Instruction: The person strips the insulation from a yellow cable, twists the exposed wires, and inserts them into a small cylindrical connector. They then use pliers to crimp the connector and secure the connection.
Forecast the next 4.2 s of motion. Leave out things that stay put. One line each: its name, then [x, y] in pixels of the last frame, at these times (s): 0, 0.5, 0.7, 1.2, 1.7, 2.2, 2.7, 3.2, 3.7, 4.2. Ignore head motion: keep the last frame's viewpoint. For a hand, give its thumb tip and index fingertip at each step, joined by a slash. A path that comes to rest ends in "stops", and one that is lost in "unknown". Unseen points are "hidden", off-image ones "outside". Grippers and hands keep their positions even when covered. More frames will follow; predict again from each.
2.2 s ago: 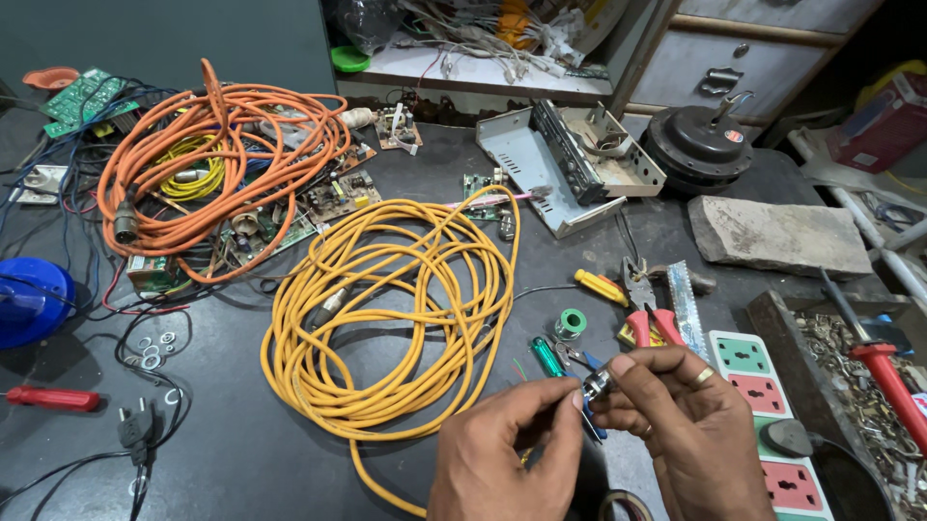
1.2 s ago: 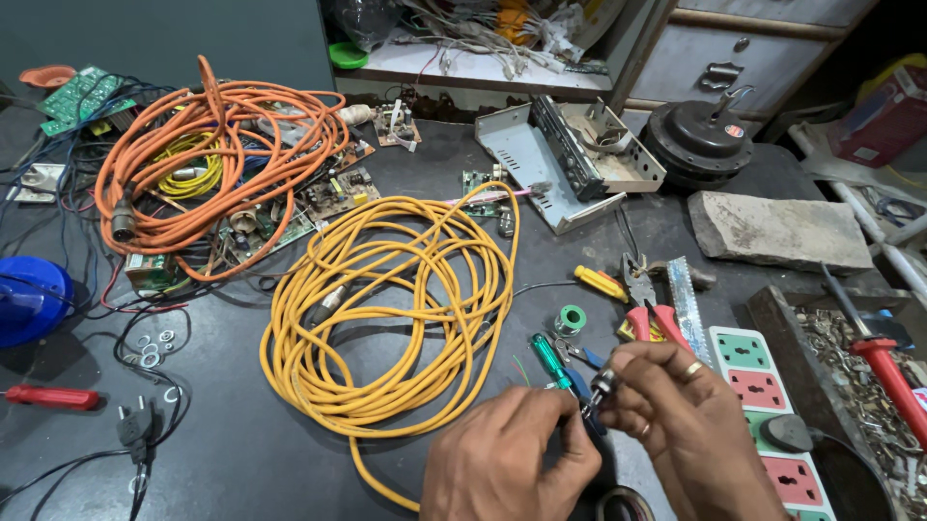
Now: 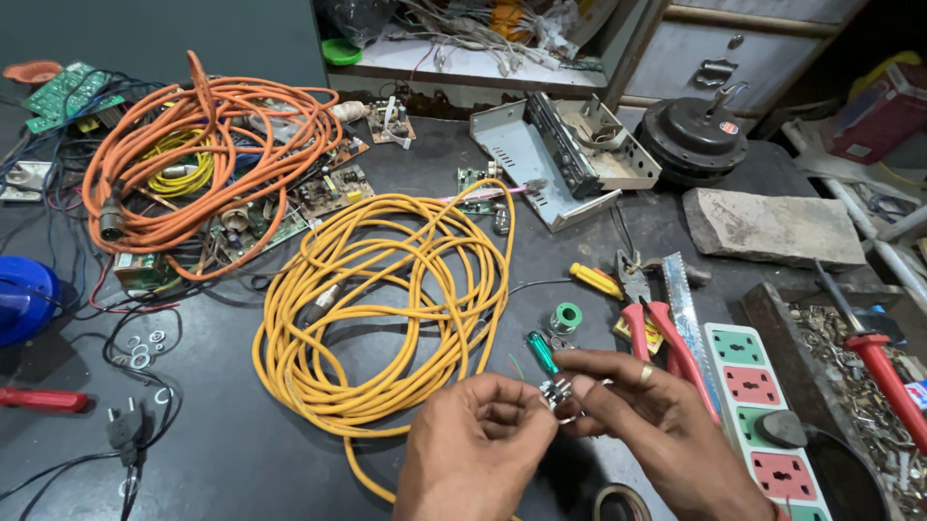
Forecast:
small black connector insert with metal pins: [549, 397] [550, 402] [544, 392] [527, 387] [510, 382] [493, 377] [502, 382] [496, 374] [499, 383] [498, 428]
left hand: [546, 407]/[534, 407] [519, 377]/[532, 404] [534, 405]/[547, 402] [481, 352]/[482, 355] [486, 354]/[487, 353] [485, 361]/[489, 361] [492, 363]/[500, 373] [481, 359]/[490, 365] [486, 362]/[491, 375] [496, 410]/[486, 413]
right hand: [588, 394]/[562, 363] [577, 404]/[563, 383] [562, 411]/[550, 384] [528, 504]/[549, 468] [489, 513]/[481, 458] [490, 489]/[482, 486] outside/[482, 495] [545, 473]/[531, 433] [495, 479]/[495, 450] [545, 404]/[541, 392]

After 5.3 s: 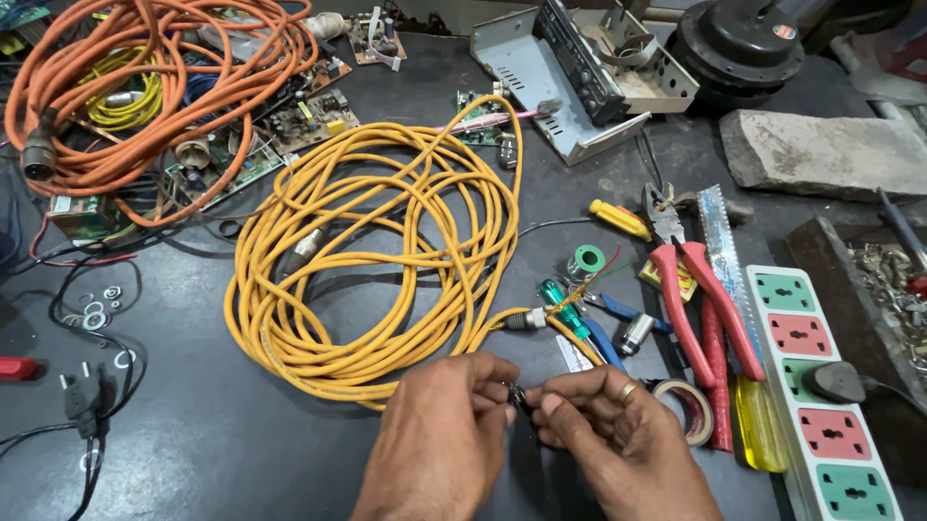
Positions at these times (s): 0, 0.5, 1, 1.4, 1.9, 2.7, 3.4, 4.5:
small black connector insert with metal pins: [517, 395] [511, 399] [529, 403] [534, 399] [534, 400] [535, 401] [535, 393] [537, 393]
left hand: [506, 409]/[507, 374] [503, 418]/[513, 375] [519, 420]/[519, 393] [536, 413]/[522, 405] [528, 417]/[517, 393] [536, 412]/[522, 399] stops

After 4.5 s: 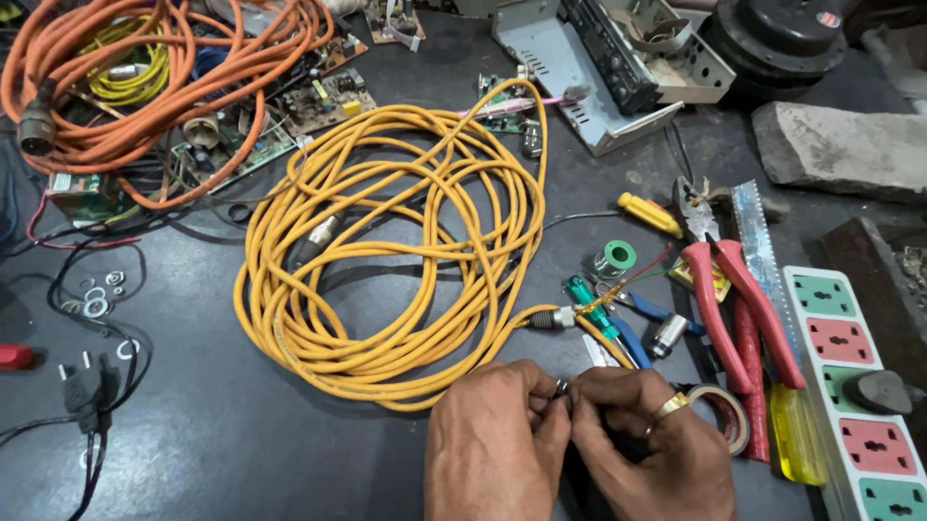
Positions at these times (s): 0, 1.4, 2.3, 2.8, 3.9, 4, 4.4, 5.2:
left hand: [563, 402]/[549, 391] [563, 397]/[549, 386] [563, 400]/[549, 389] [564, 397]/[550, 385] [565, 402]/[551, 386] [564, 399]/[550, 391] [558, 406]/[549, 390] [546, 392]/[533, 369]
right hand: [576, 409]/[584, 386] [576, 403]/[584, 381] [578, 405]/[586, 385] [579, 404]/[587, 384] [585, 402]/[592, 378] [582, 403]/[588, 381] [587, 392]/[595, 376] [564, 404]/[580, 377]

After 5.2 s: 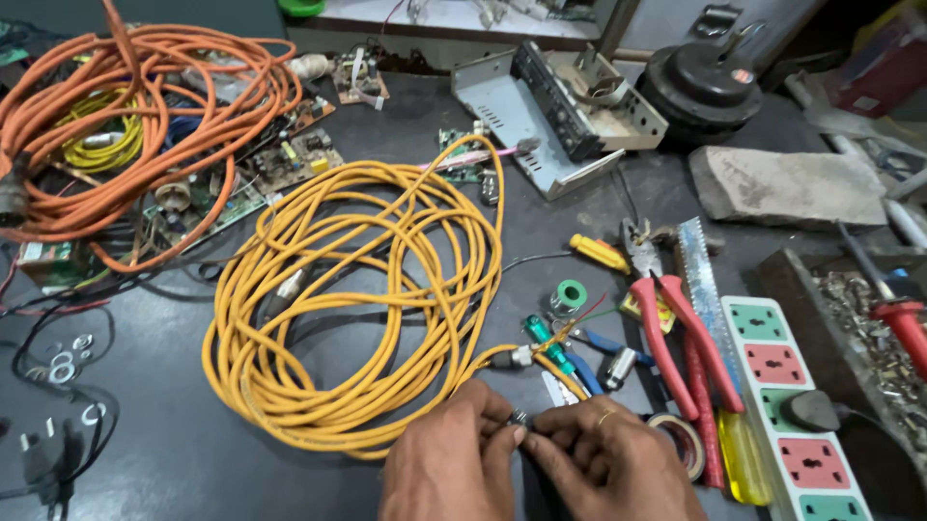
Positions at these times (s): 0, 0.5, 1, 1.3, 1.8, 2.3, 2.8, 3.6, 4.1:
small black connector insert with metal pins: [519, 420] [522, 421] [516, 415] [509, 422] [505, 447] [497, 448] [501, 451] [498, 442] [501, 434]
blue-handled wire cutters: [591, 355] [591, 355] [605, 370] [656, 393] [637, 429] [610, 478] stops
green-handled screwdriver: [552, 349] [552, 349] [552, 349] [552, 349] [552, 349] [569, 329] stops
razor blade: [559, 389] [559, 389] [559, 389] [559, 389] [557, 392] [567, 361] [564, 356] [553, 400] [533, 426]
left hand: [510, 438]/[498, 415] [517, 447]/[506, 417] [517, 435]/[511, 398] [508, 440]/[509, 408] [503, 468]/[502, 434] [499, 466]/[496, 443] [500, 473]/[494, 450] [497, 466]/[487, 427] [499, 448]/[492, 425]
right hand: [531, 447]/[546, 419] [598, 391]/[603, 367] [603, 340]/[608, 315] [673, 366]/[672, 349] [573, 419]/[571, 370] [593, 386]/[594, 359] [572, 390]/[585, 351] [574, 426]/[576, 372] [545, 442]/[547, 415]

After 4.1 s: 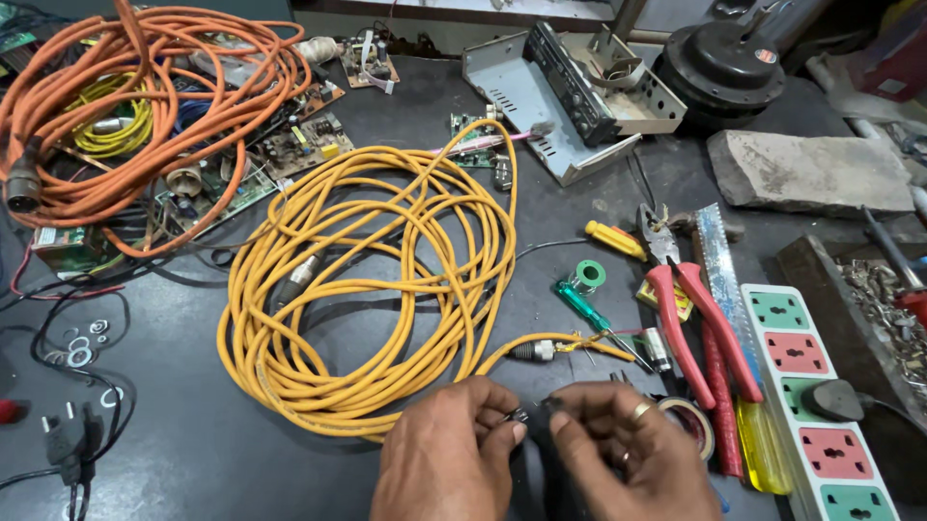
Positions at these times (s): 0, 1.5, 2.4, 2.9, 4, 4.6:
small black connector insert with metal pins: [517, 417] [563, 366] [597, 378] [590, 372] [597, 383] [597, 378]
razor blade: [549, 410] [606, 368] [613, 376] [606, 377] stops
left hand: [515, 431]/[508, 408] [560, 382]/[575, 346] [579, 388]/[600, 352] [575, 384]/[593, 353] [576, 395]/[598, 354] [585, 391]/[599, 354]
right hand: [560, 425]/[562, 399] [618, 392]/[621, 362] [627, 397]/[627, 365] [618, 402]/[623, 368] [621, 405]/[612, 377] [624, 405]/[619, 381]

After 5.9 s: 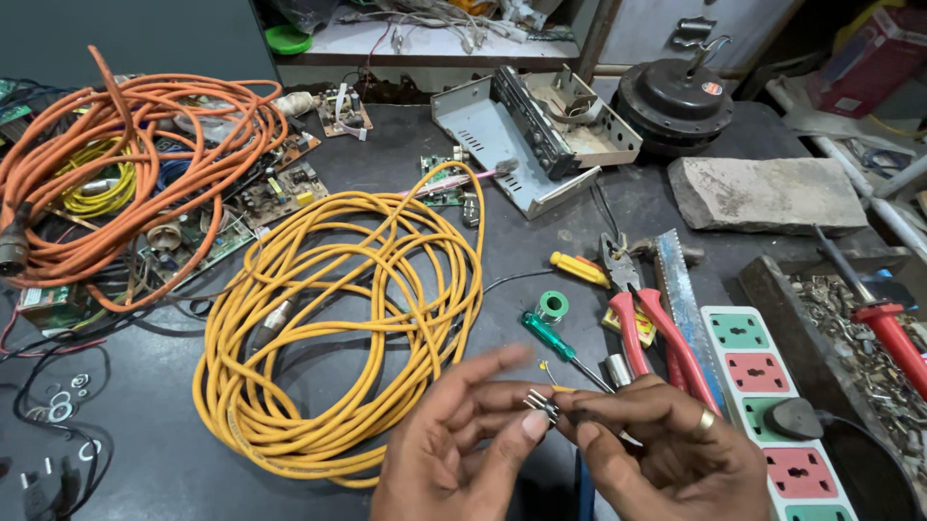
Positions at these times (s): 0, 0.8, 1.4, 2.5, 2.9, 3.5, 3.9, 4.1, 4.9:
small black connector insert with metal pins: [543, 405] [493, 446] [492, 446] [490, 445] [491, 447] [504, 443] [517, 408] [523, 390] [536, 374]
razor blade: [574, 414] [515, 442] [502, 444] [500, 443] [502, 444] [523, 417] [547, 395] [551, 390] [559, 377]
left hand: [532, 428]/[520, 361] [482, 468]/[476, 455] [483, 468]/[481, 459] [488, 465]/[479, 459] [484, 465]/[478, 453] [497, 461]/[490, 443] [504, 426]/[511, 387] [509, 396]/[515, 356] [532, 394]/[534, 353]
right hand: [597, 436]/[586, 405] [523, 457]/[532, 428] [513, 461]/[519, 441] [505, 459]/[514, 440] [510, 467]/[516, 445] [535, 434]/[536, 418] [565, 410]/[558, 392] [575, 401]/[571, 383] [576, 403]/[567, 369]

